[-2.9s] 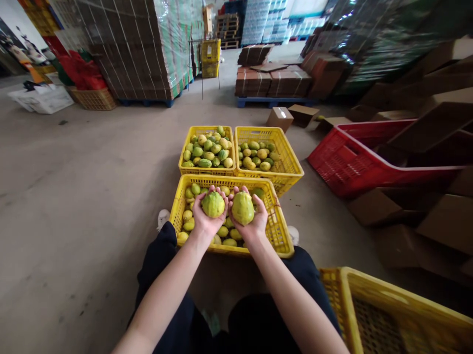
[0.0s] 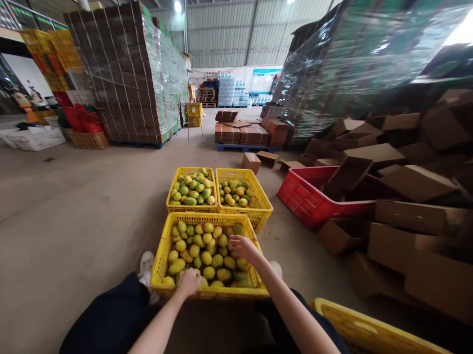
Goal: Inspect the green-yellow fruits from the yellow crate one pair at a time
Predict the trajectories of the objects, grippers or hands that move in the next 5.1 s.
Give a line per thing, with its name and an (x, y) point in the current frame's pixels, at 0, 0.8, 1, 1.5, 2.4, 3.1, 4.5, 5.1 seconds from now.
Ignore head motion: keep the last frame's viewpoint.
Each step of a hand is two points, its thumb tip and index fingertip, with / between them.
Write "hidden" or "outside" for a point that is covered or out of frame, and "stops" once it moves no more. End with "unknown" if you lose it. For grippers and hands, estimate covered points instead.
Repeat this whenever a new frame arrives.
large ridged yellow fruit: hidden hidden hidden (193, 252) (194, 258) (242, 262) (235, 247) (237, 262)
small yellow-green fruit: hidden hidden hidden hidden hidden hidden (196, 237) (204, 257)
left hand: (199, 275)/(200, 279) (185, 253)/(183, 253) (192, 257)/(190, 252) (187, 264)/(188, 251) (192, 267)/(193, 252) (191, 261)/(191, 257) (195, 225)/(203, 225) (208, 244)/(215, 258)
right hand: (234, 232)/(233, 233) (227, 262)/(230, 263) (230, 268)/(234, 268) (234, 282)/(234, 269) (226, 275)/(227, 268) (241, 245)/(238, 247) (240, 233)/(228, 230) (237, 242)/(226, 251)

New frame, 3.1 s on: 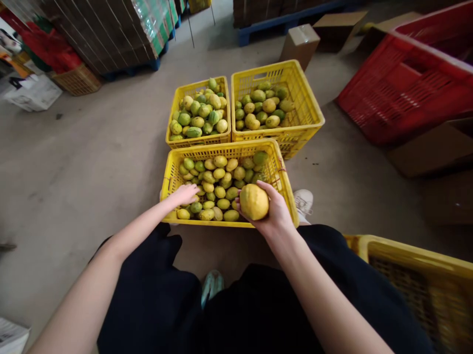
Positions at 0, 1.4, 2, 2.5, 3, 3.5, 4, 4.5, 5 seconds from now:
large ridged yellow fruit: (254, 202) (242, 187) (238, 210) (233, 216) (230, 205) (229, 199) (233, 176) (229, 182) (224, 184)
small yellow-green fruit: hidden (180, 180) (180, 210) (186, 213) (186, 200) (186, 193) (188, 182) stops
left hand: (199, 199)/(200, 195) (177, 164)/(186, 163) (183, 193)/(197, 210) (193, 196)/(200, 216) (191, 182)/(197, 197) (193, 178)/(194, 187) (179, 173)/(188, 169) (175, 168)/(181, 171) (181, 170)/(186, 165)
right hand: (255, 182)/(250, 185) (249, 168)/(230, 165) (238, 185)/(221, 196) (238, 197)/(213, 206) (231, 184)/(213, 190) (233, 176)/(216, 176) (240, 168)/(227, 161) (240, 166)/(224, 171) (228, 169)/(216, 169)

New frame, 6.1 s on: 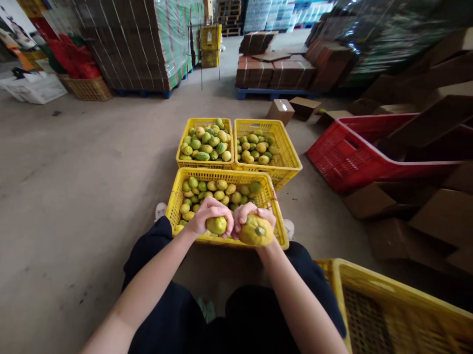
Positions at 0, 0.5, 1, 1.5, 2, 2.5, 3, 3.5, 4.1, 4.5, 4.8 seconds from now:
large ridged yellow fruit: (256, 230) (256, 232) (256, 231) (253, 228) (240, 205) (236, 201) (230, 193) (215, 193) (222, 212) (223, 216) (222, 217)
small yellow-green fruit: (217, 224) (216, 225) (216, 225) (215, 219) (213, 200) (212, 196) (218, 205) (227, 202) (256, 213) (255, 218) (255, 219)
left hand: (227, 211)/(231, 230) (226, 212)/(230, 231) (227, 211)/(230, 230) (224, 205)/(227, 224) (208, 189)/(220, 189) (210, 186)/(218, 185) (216, 191)/(223, 183) (205, 184)/(218, 185) (214, 191)/(233, 203) (217, 197)/(236, 209) (217, 197)/(236, 209)
right hand: (258, 210)/(245, 223) (257, 212)/(243, 224) (256, 212)/(242, 224) (254, 208)/(241, 220) (244, 191)/(237, 192) (242, 192)/(239, 188) (222, 202)/(219, 190) (222, 214)/(225, 190) (253, 195)/(251, 207) (249, 202)/(245, 215) (249, 203)/(246, 216)

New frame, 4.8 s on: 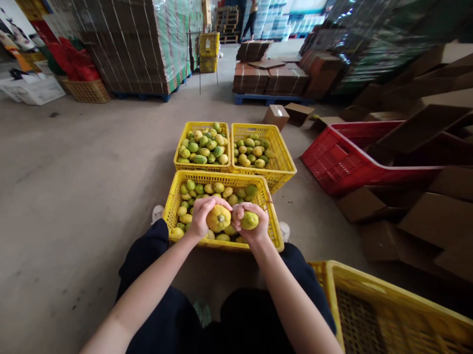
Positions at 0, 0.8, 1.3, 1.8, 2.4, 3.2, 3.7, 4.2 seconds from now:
large ridged yellow fruit: (218, 218) (210, 199) (207, 197) (205, 199) (207, 202) (206, 202) (218, 209) (219, 211)
small yellow-green fruit: (250, 220) (239, 196) (234, 199) (230, 201) (230, 202) (231, 197) (217, 191) (206, 191)
left hand: (213, 199)/(231, 211) (197, 185)/(210, 187) (197, 188)/(215, 190) (197, 192)/(209, 191) (199, 193)/(210, 192) (200, 185)/(208, 182) (210, 191)/(219, 181) (198, 180)/(204, 178)
right hand: (244, 205)/(240, 218) (246, 193)/(238, 186) (238, 189)/(229, 194) (233, 190)/(224, 197) (232, 192)/(223, 199) (229, 197)/(230, 182) (206, 222)/(219, 190) (208, 220)/(221, 194)

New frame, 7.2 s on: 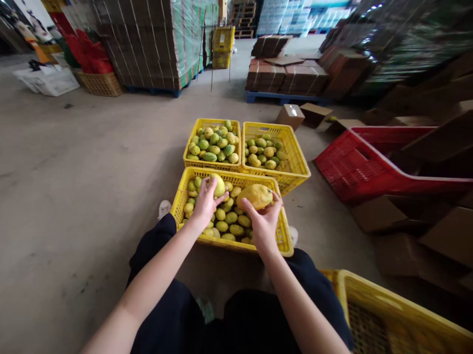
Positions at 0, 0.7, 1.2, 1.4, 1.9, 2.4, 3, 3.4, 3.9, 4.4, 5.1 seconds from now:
large ridged yellow fruit: hidden (250, 195) (247, 199) (248, 205) (253, 205) (249, 210) (249, 224) (250, 228) (247, 217) (242, 205) (250, 201)
small yellow-green fruit: (217, 186) (228, 188) (226, 192) (228, 198) (223, 194) (220, 202) (224, 213) (225, 220) (221, 205) (217, 195) (225, 185)
left hand: (215, 178)/(217, 179) (234, 188)/(232, 178) (229, 186)/(229, 185) (240, 193)/(236, 192) (228, 187)/(228, 188) (219, 185)/(228, 195) (232, 193)/(236, 219) (237, 202)/(235, 228) (223, 188)/(229, 203) (212, 188)/(226, 191) (238, 192)/(226, 179)

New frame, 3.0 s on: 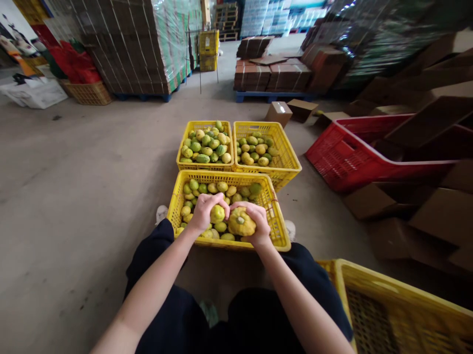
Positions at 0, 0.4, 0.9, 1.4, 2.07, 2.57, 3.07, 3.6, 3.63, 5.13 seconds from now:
large ridged yellow fruit: (242, 222) (243, 227) (240, 216) (236, 204) (243, 199) (241, 198) (265, 201) (284, 208) (284, 208) hidden
small yellow-green fruit: (217, 213) (218, 221) (214, 206) (211, 196) (216, 186) (216, 188) (217, 189) (218, 160) (219, 160) hidden
left hand: (223, 193)/(229, 219) (227, 202)/(228, 228) (215, 189)/(222, 203) (206, 190)/(220, 191) (229, 192)/(217, 179) (218, 186)/(214, 186) (224, 190)/(221, 187) (218, 164)/(222, 161) (218, 164)/(222, 161) (205, 208)/(203, 205)
right hand: (246, 206)/(232, 211) (245, 213)/(230, 216) (244, 196)/(233, 203) (241, 197)/(230, 196) (239, 197)/(246, 189) (238, 200)/(243, 189) (266, 190)/(262, 188) (284, 200)/(281, 198) (283, 200)/(281, 197) unknown

